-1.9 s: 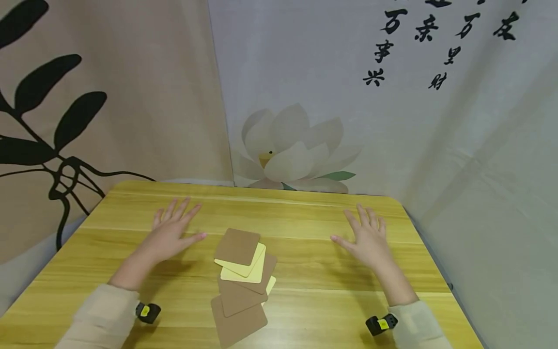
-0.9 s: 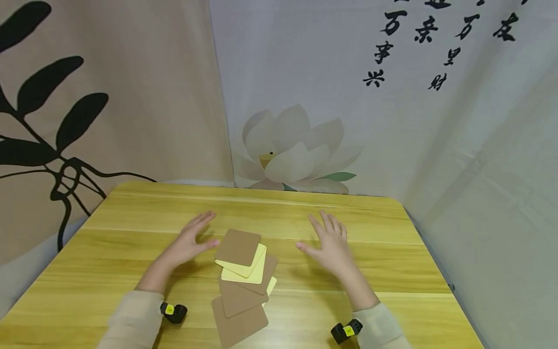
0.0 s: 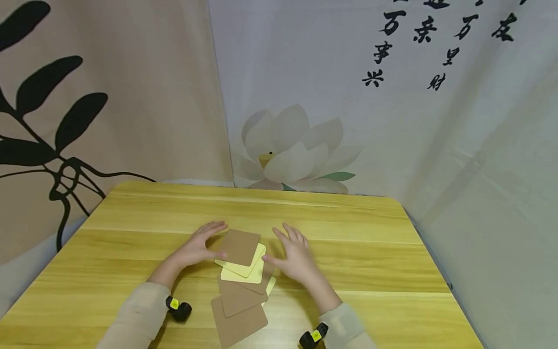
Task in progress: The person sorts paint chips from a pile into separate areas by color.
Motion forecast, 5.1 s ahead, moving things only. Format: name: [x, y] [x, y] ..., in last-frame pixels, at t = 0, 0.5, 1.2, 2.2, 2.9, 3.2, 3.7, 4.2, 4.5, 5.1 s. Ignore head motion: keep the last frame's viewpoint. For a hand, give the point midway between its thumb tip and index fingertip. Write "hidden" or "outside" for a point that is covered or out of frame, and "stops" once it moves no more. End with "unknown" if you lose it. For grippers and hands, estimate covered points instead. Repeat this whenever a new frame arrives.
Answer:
brown square paint chip: [238, 247] [238, 247] [238, 247] [238, 248] [241, 249] [248, 248] [264, 250] [285, 248] [297, 249] [311, 247]
left hand: [222, 239] [226, 244] [226, 246] [228, 247] [231, 248] [238, 248] [254, 250] [274, 249] [287, 249] [301, 248]
right hand: [263, 242] [251, 248] [242, 250] [242, 249] [246, 249] [253, 249] [270, 250] [290, 250] [302, 250] [315, 248]

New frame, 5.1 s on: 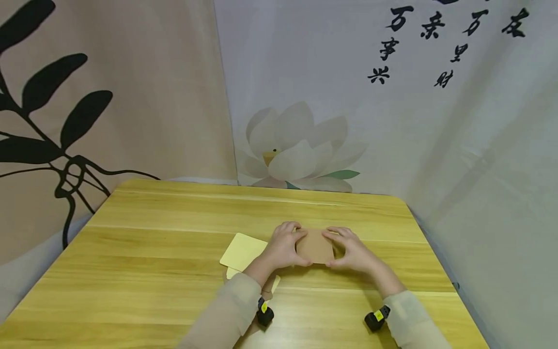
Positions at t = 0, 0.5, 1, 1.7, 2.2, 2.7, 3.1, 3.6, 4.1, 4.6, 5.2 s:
yellow square paint chip: [243, 253] [243, 253] [243, 253] [243, 253] [243, 253] [243, 253] [243, 253] [243, 253] [243, 253] [254, 258] [255, 258]
left hand: [305, 246] [308, 248] [305, 242] [309, 244] [306, 243] [287, 244] [268, 247] [248, 251] [237, 251] stops
right hand: [318, 247] [322, 248] [318, 243] [322, 244] [316, 244] [306, 245] [293, 247] [273, 253] [259, 257] [254, 259] [253, 257]

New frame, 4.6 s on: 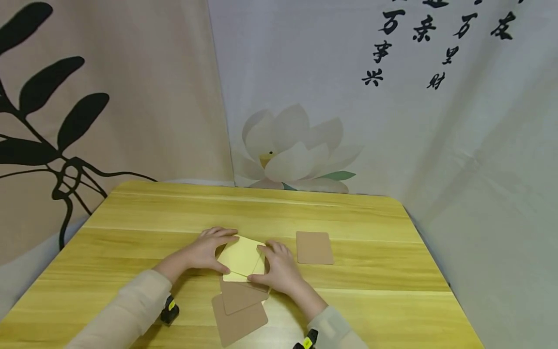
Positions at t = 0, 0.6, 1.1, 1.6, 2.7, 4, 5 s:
yellow square paint chip: [242, 256] [243, 255] [242, 255] [244, 254] [264, 266] [314, 286] [321, 291]
left hand: [231, 254] [232, 253] [232, 253] [235, 254] [258, 268] [304, 289] [310, 294]
right hand: [248, 261] [247, 260] [247, 259] [252, 260] [278, 273] [322, 290] [329, 292]

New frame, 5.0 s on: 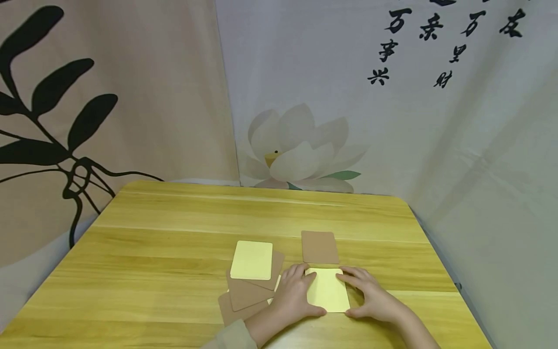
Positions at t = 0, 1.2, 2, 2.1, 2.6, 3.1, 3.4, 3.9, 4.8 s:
left hand: [316, 293] [303, 275] [265, 255] [260, 254] [247, 256] [240, 259] [239, 259] [239, 260] [247, 260]
right hand: [334, 292] [318, 270] [286, 259] [280, 258] [264, 259] [258, 262] [257, 262] [257, 263] [264, 262]

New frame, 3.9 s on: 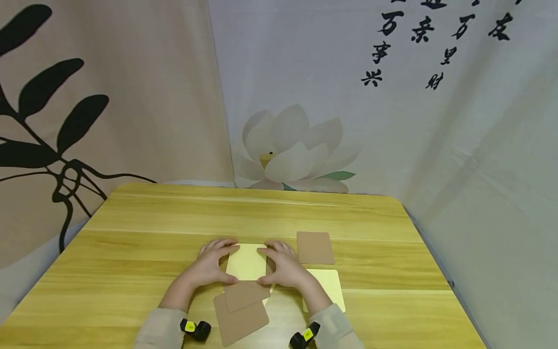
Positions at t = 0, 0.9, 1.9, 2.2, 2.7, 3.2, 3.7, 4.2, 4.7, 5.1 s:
yellow square paint chip: [247, 262] [254, 261] [281, 272] [292, 277] [312, 284] [325, 289] [325, 292] [325, 292] [321, 294] [321, 294]
left hand: [235, 262] [242, 262] [268, 273] [279, 277] [299, 286] [311, 293] [312, 295] [311, 294] [305, 288] [293, 283]
right hand: [253, 264] [260, 264] [286, 275] [297, 279] [316, 287] [328, 292] unknown

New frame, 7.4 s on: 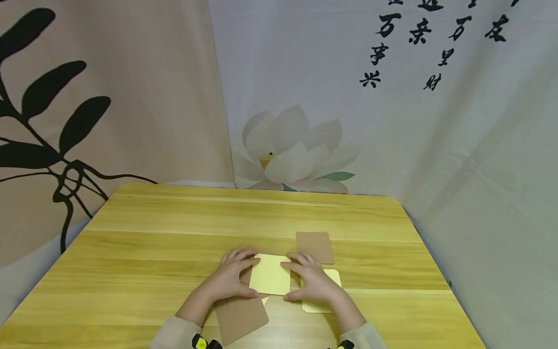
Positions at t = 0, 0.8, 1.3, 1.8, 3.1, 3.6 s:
yellow square paint chip: [270, 274] [272, 275] [289, 281] [309, 286] [323, 290] [322, 290]
left hand: [256, 275] [259, 277] [274, 284] [294, 290] [308, 296] [301, 289]
right hand: [277, 279] [278, 279] [295, 287] [315, 291] [328, 293] [320, 285]

